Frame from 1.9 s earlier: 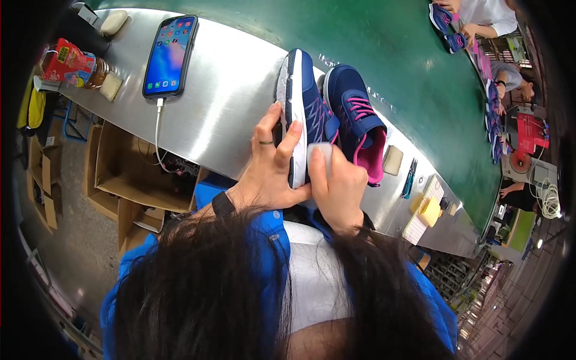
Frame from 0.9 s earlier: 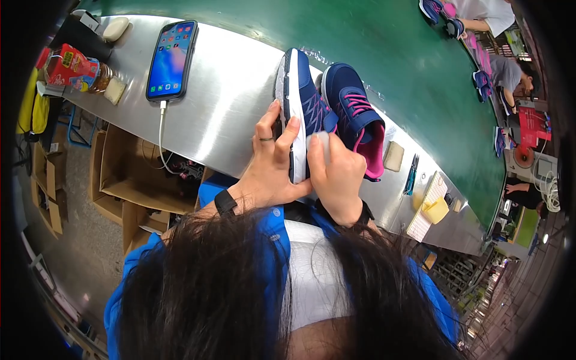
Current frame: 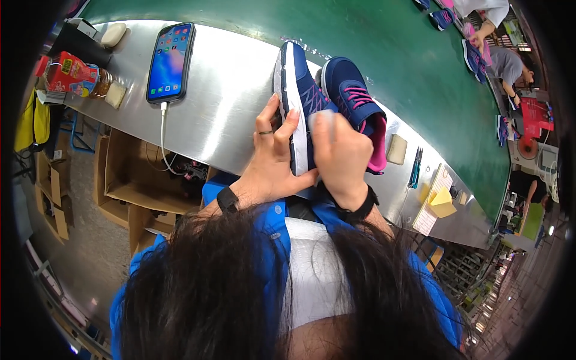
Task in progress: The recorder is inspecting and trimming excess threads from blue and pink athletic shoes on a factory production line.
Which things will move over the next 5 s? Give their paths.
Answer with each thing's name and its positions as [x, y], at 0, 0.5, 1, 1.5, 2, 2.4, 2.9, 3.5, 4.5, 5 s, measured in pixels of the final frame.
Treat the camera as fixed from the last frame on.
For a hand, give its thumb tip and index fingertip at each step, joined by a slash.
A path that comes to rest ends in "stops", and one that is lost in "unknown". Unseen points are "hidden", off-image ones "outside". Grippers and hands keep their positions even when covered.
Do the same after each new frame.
navy and pink athletic shoe: [302, 103] [301, 103] [301, 104] [301, 103] [302, 102] [302, 103] [300, 103] [301, 101] [300, 104] [292, 108]
small white cleaning block: [322, 121] [318, 128] [327, 122] [318, 133] [320, 144] [326, 136] [322, 123] [318, 133] [336, 122] [384, 174]
left hand: [313, 169]/[299, 112] [315, 167]/[298, 109] [314, 168]/[298, 109] [312, 167]/[297, 109] [314, 167]/[299, 110] [316, 169]/[301, 111] [314, 167]/[298, 110] [316, 167]/[299, 108] [312, 167]/[296, 110] [299, 163]/[278, 107]
right hand: [316, 118]/[325, 134] [311, 125]/[321, 141] [324, 116]/[327, 131] [311, 131]/[321, 147] [315, 141]/[328, 155] [321, 132]/[333, 148] [316, 119]/[326, 136] [313, 129]/[322, 145] [333, 117]/[341, 135] [392, 163]/[398, 165]

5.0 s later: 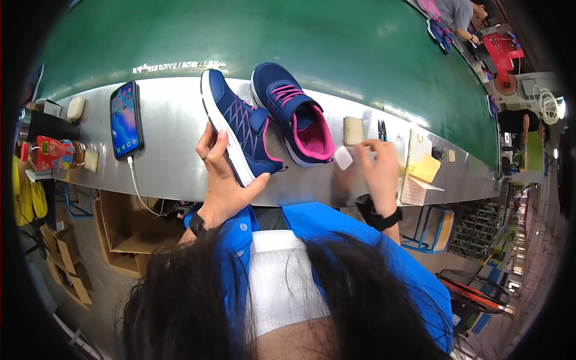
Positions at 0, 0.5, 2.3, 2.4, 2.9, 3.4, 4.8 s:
black and teal thread snips: [383, 132] [371, 142] [265, 160] [265, 160] [262, 158] [268, 162] [271, 147]
left hand: [262, 174]/[222, 129] [245, 190]/[234, 141] [238, 171]/[230, 143] [238, 171]/[230, 143] [228, 166]/[228, 139] stops
right hand: [360, 148]/[367, 147] [375, 137]/[368, 132] [266, 168]/[273, 156] [266, 168]/[273, 156] [260, 168]/[267, 156] [267, 172]/[273, 159] [272, 155]/[276, 148]

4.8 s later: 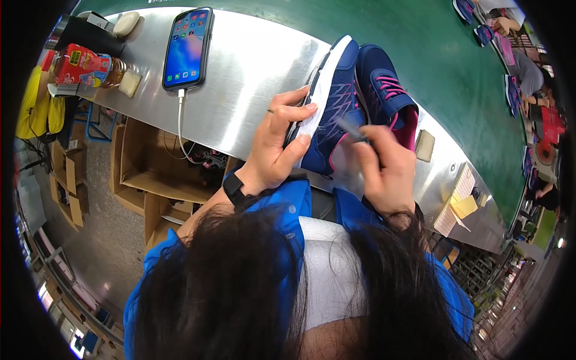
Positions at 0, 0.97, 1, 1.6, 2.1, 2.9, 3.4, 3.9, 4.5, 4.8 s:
black and teal thread snips: [358, 135] [344, 143] [344, 143] [341, 150] [345, 146] [344, 136] [346, 138] [346, 142] stops
right hand: [355, 143]/[359, 137] [334, 148]/[345, 143] [333, 148]/[345, 143] [334, 158]/[346, 152] [338, 151]/[350, 147] [346, 146]/[362, 142] [345, 148]/[358, 143] [336, 153]/[351, 144] stops

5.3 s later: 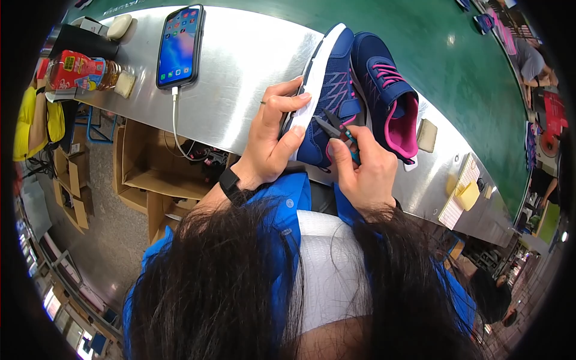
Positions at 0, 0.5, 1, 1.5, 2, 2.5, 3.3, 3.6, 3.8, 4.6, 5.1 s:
navy and pink athletic shoe: [328, 94] [335, 95] [304, 99] [310, 93] [312, 100] [312, 122] stops
black and teal thread snips: [343, 134] [360, 129] [344, 109] [350, 108] [346, 109] [384, 140] [345, 155] [348, 149] stops
left hand: [299, 128]/[304, 99] [318, 132]/[317, 104] [309, 169]/[297, 126] [314, 133]/[308, 119] [302, 124]/[304, 120] [314, 136]/[315, 130] [317, 132]/[318, 127] [318, 131]/[318, 125] [320, 132]/[316, 126] [317, 129]/[315, 124] [323, 131]/[315, 128]
right hand: [330, 143]/[345, 136] [349, 133]/[362, 131] [332, 122]/[344, 108] [336, 120]/[347, 109] [332, 123]/[343, 108] [371, 147]/[389, 134] [342, 166]/[358, 157] [350, 158]/[369, 155] [352, 154]/[370, 150] [348, 158]/[366, 151] [349, 158]/[366, 150]

